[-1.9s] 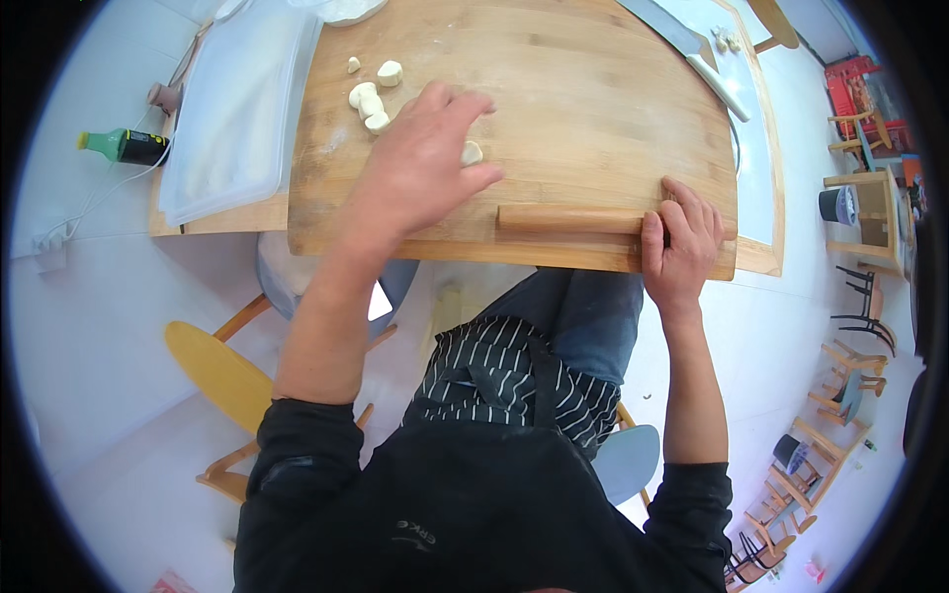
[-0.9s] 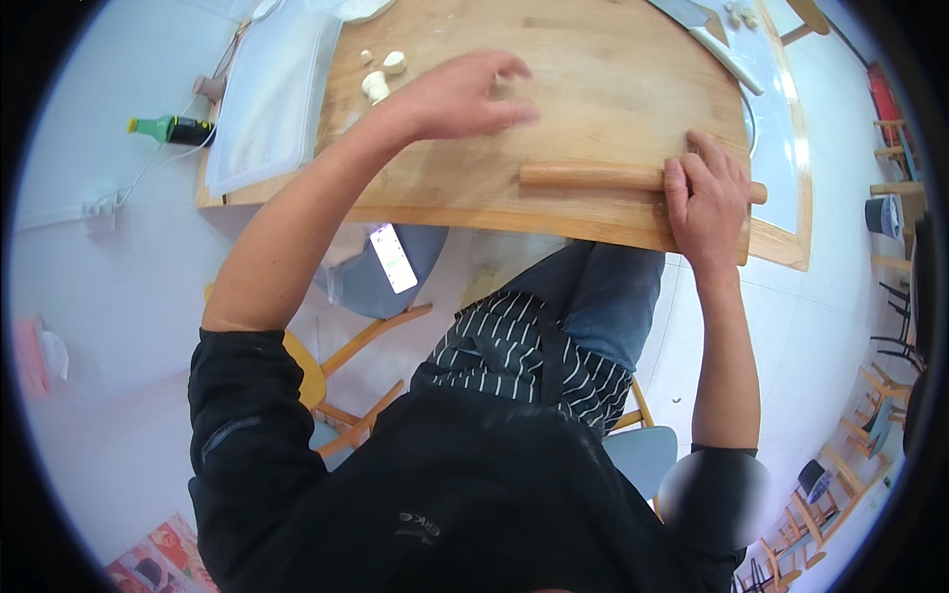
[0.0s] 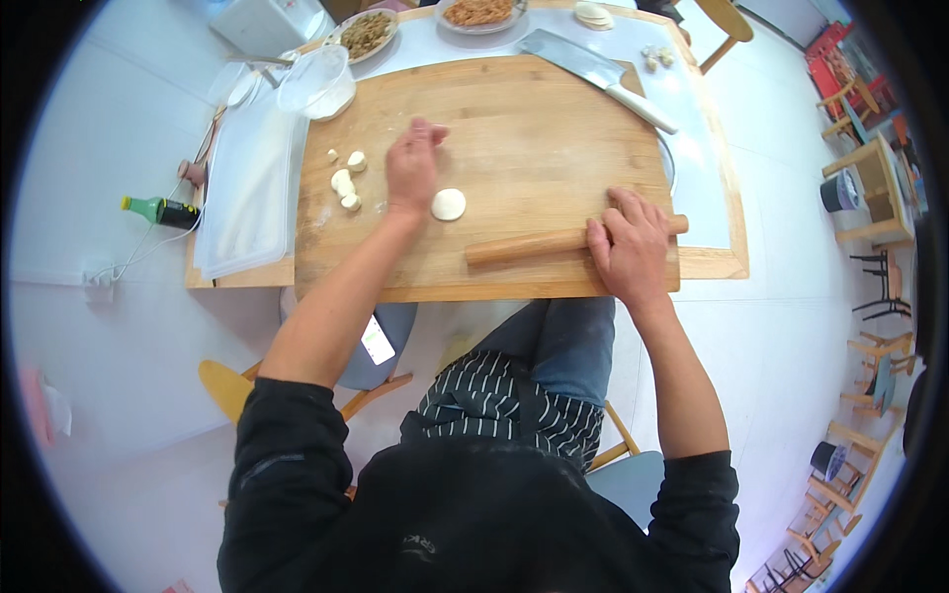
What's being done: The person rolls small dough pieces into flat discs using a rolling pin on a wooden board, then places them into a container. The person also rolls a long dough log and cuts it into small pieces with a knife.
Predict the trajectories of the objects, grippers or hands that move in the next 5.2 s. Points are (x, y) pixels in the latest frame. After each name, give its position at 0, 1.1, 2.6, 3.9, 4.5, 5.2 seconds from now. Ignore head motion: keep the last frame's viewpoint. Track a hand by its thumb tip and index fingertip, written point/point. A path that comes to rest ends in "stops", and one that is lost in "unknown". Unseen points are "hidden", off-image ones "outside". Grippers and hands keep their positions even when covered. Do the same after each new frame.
wooden rolling pin: (581, 239) (579, 205) (566, 244) (561, 244) (556, 205) (556, 207)
white dough piece: (448, 205) (527, 210) (526, 202) (518, 204) (519, 203) (526, 206)
left hand: (446, 125)/(452, 131) (528, 190)/(522, 192) (527, 187)/(525, 185) (523, 190)/(518, 187) stops
right hand: (594, 223)/(609, 223) (568, 154)/(584, 154) (549, 232)/(568, 212) (547, 232)/(565, 208) (538, 161)/(552, 148) (539, 170)/(555, 157)

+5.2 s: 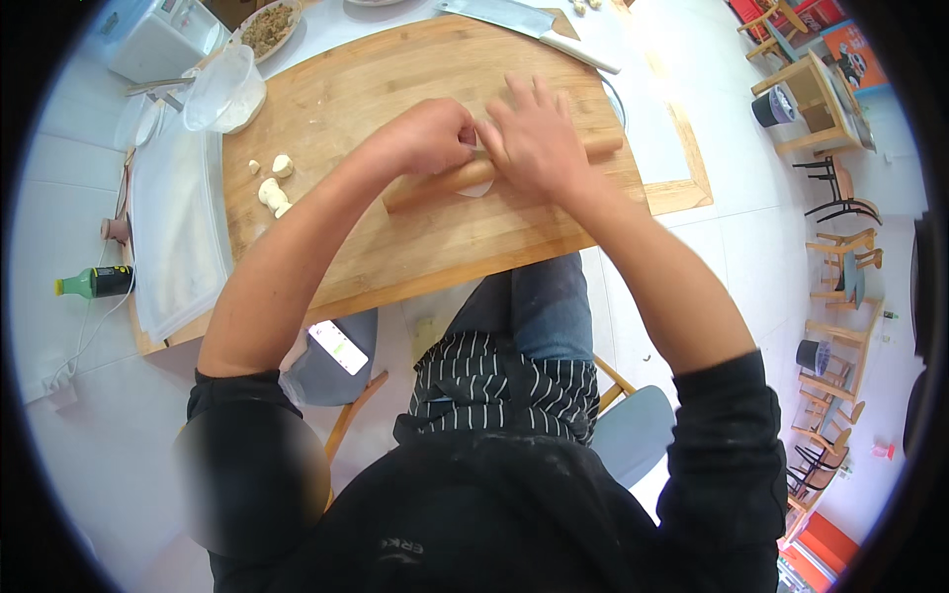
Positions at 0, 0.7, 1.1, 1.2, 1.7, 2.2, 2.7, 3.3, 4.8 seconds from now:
wooden rolling pin: (506, 168) (499, 161) (518, 211) (506, 182) (521, 226) (502, 180) (511, 204) stops
white dough piece: (474, 173) (471, 171) (471, 169) (459, 166) (472, 163) (454, 161) (437, 77) stops
white dough piece: (282, 165) (282, 165) (282, 165) (282, 165) (282, 165) (282, 165) (282, 165) (313, 224) (398, 194)
left hand: (463, 155)/(461, 153) (462, 145)/(457, 142) (465, 156)/(463, 151) (460, 153)/(454, 150) (460, 149)/(459, 146) (459, 143)/(458, 136) (305, 125)/(299, 107) (315, 232)/(310, 219) (397, 210)/(404, 182)
right hand: (482, 132)/(494, 116) (470, 116)/(486, 101) (503, 195)/(517, 169) (483, 145)/(498, 125) (515, 226)/(533, 202) (476, 144)/(492, 122) (496, 204)/(517, 179) stops

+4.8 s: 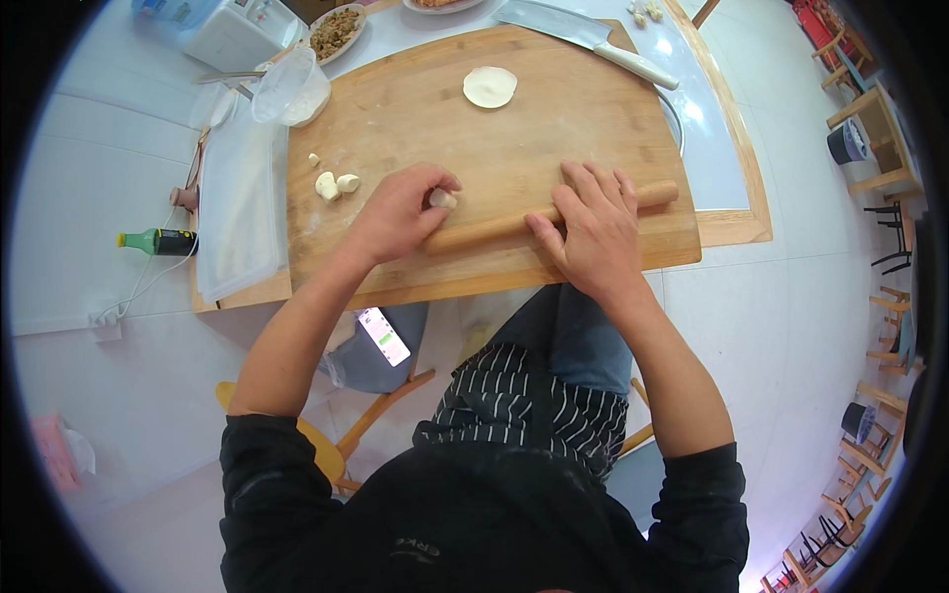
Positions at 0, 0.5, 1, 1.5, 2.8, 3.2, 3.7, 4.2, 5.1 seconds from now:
wooden rolling pin: (555, 216) (554, 220) (554, 220) (555, 216) (590, 212) (588, 211) (593, 240) (576, 182) (587, 240)
white dough piece: (442, 199) (445, 202) (447, 206) (466, 164) (512, 171) (499, 170) (508, 153) (523, 192) (530, 179)
left hand: (444, 215)/(453, 188) (499, 163)/(453, 108) (470, 139)/(445, 109) (457, 93)/(455, 122) (511, 165)/(510, 158) (504, 165)/(506, 158) (515, 150)/(509, 142) (523, 171)/(522, 173) (525, 170)/(520, 170)
right hand: (536, 220)/(562, 197) (537, 221)/(560, 197) (537, 222)/(562, 201) (544, 218)/(556, 205) (566, 206)/(593, 194) (566, 206)/(591, 193) (572, 235)/(600, 225) (544, 130)/(565, 116) (572, 232)/(592, 212)

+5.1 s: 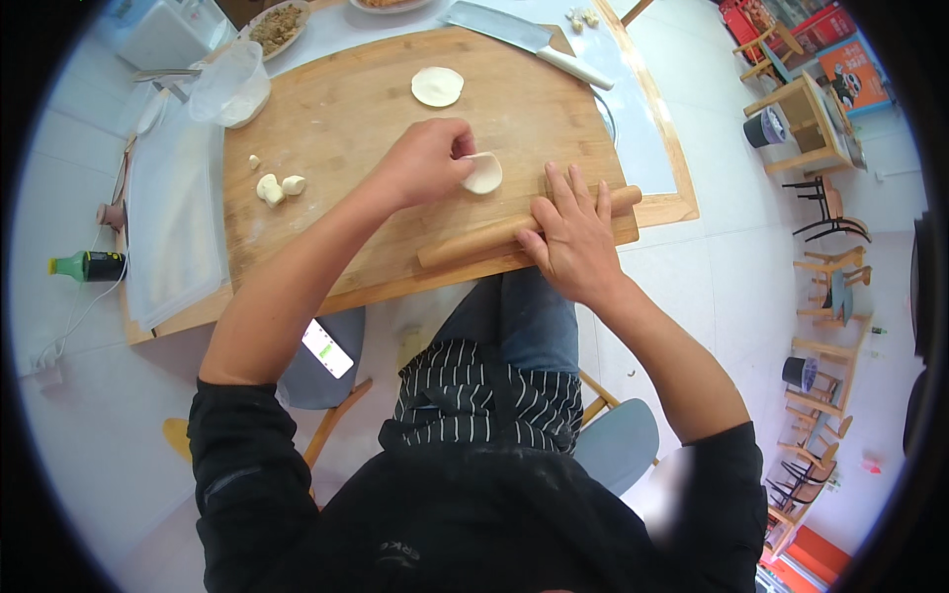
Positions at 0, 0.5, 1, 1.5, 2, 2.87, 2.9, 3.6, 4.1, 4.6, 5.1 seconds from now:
wooden rolling pin: (532, 228) (515, 179) (510, 171) (525, 219) (520, 215) (523, 228) (519, 223) (518, 223) (518, 228) (495, 175) (504, 202)
white dough piece: (480, 173) (478, 185) (475, 181) (476, 177) (473, 175) (471, 183) (471, 182) (471, 189) (472, 179) (469, 191) (464, 184)
right hand: (518, 222)/(534, 203) (492, 137)/(505, 123) (489, 123)/(501, 115) (511, 205)/(527, 184) (512, 205)/(529, 180) (514, 217)/(531, 198) (513, 215)/(529, 197) (512, 213)/(529, 196) (512, 217)/(530, 195) (477, 130)/(489, 118) (490, 176)/(506, 156)

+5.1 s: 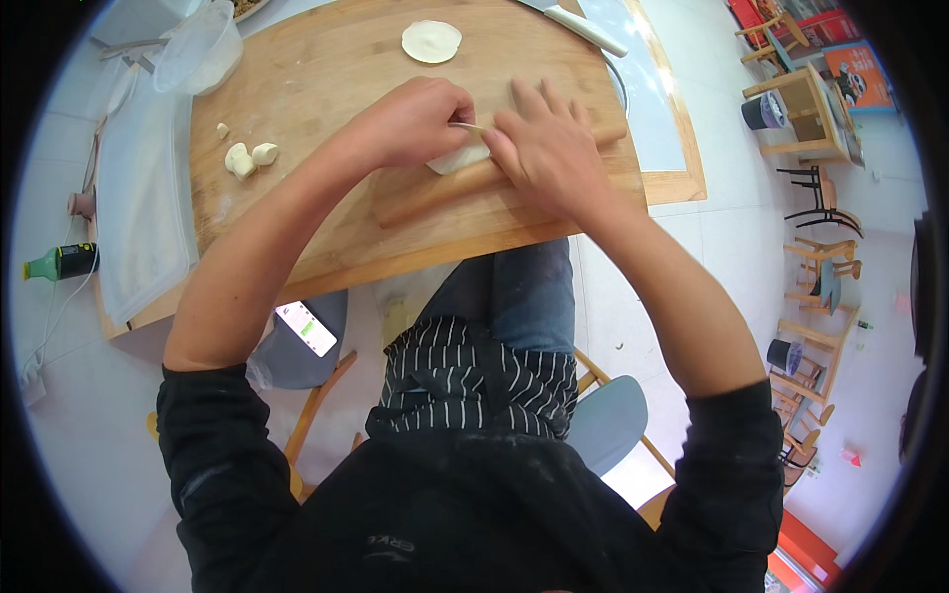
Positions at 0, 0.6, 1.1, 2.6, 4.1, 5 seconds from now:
wooden rolling pin: (503, 170) (513, 199) (508, 197) (508, 192) stops
white dough piece: (458, 150) (456, 149) (453, 153) (428, 46) stops
white dough piece: (264, 154) (264, 154) (264, 154) (264, 171) (325, 170) (330, 165)
left hand: (454, 132)/(454, 131) (451, 135)/(451, 129) (453, 135)/(459, 127) (269, 182)/(263, 169) (325, 186)/(327, 165) (374, 111)/(322, 58)
right hand: (488, 141)/(506, 120) (507, 189)/(526, 164) (499, 191)/(521, 162) (494, 194)/(518, 165) stops

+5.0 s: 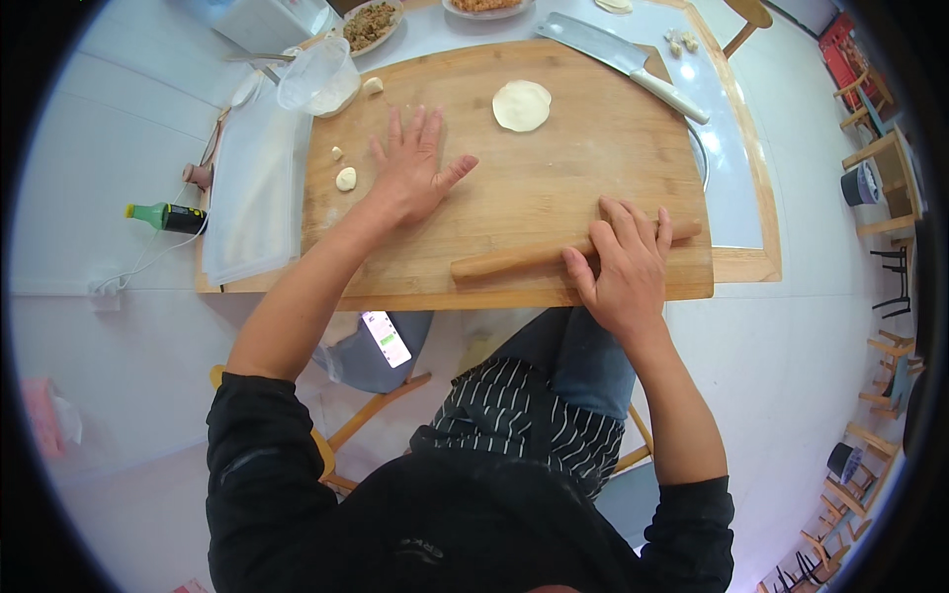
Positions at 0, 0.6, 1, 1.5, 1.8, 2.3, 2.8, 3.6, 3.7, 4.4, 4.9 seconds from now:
wooden rolling pin: (580, 251) (580, 254) (581, 254) (573, 230) (584, 241) (591, 257) (577, 204) (571, 205) (575, 235) (572, 233) (567, 205)
white dough piece: (427, 202) (431, 200) (437, 184) (478, 183) (484, 184) (554, 173) (550, 213) (539, 214) (541, 211) (543, 207) (528, 209)
left hand: (473, 160)/(431, 103) (456, 148)/(429, 108) (456, 133)/(429, 105) (469, 100)/(477, 107) (485, 185)/(484, 165) (559, 173)/(554, 163) (548, 191)/(540, 192) (544, 187)/(537, 187) (543, 200)/(536, 195) (540, 195)/(539, 191) (528, 186)/(514, 184)
right hand: (570, 253)/(597, 233) (571, 255)/(597, 236) (575, 252)/(598, 238) (504, 244)/(518, 236) (545, 234)/(563, 221) (603, 243)/(627, 225) (564, 134)/(584, 128) (560, 153)/(578, 139) (567, 200)/(585, 181) (565, 200)/(583, 183) (561, 147)/(573, 135)

